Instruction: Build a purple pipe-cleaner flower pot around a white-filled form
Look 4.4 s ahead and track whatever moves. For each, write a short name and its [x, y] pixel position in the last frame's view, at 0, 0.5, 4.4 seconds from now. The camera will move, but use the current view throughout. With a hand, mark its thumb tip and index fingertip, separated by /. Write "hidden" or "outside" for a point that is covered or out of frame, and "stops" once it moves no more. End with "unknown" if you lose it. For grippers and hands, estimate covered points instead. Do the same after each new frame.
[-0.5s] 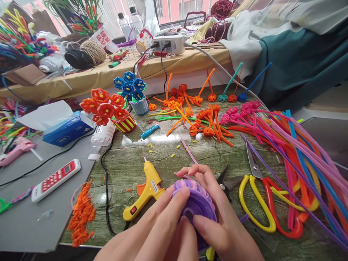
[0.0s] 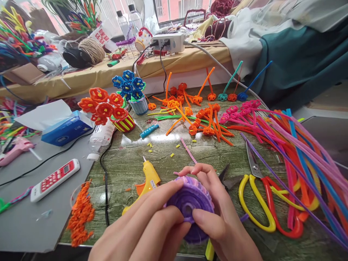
purple pipe-cleaner flower pot: [191, 207] [190, 207] [188, 196]
right hand: [190, 215]/[192, 179] [188, 213]/[188, 179] [186, 202]/[195, 172]

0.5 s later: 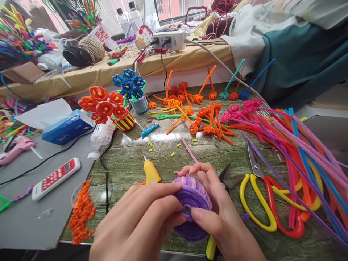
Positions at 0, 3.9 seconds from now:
purple pipe-cleaner flower pot: [191, 207] [189, 195]
left hand: [169, 209]/[176, 212] [171, 205]/[180, 201]
right hand: [189, 212]/[189, 178] [187, 201]/[195, 171]

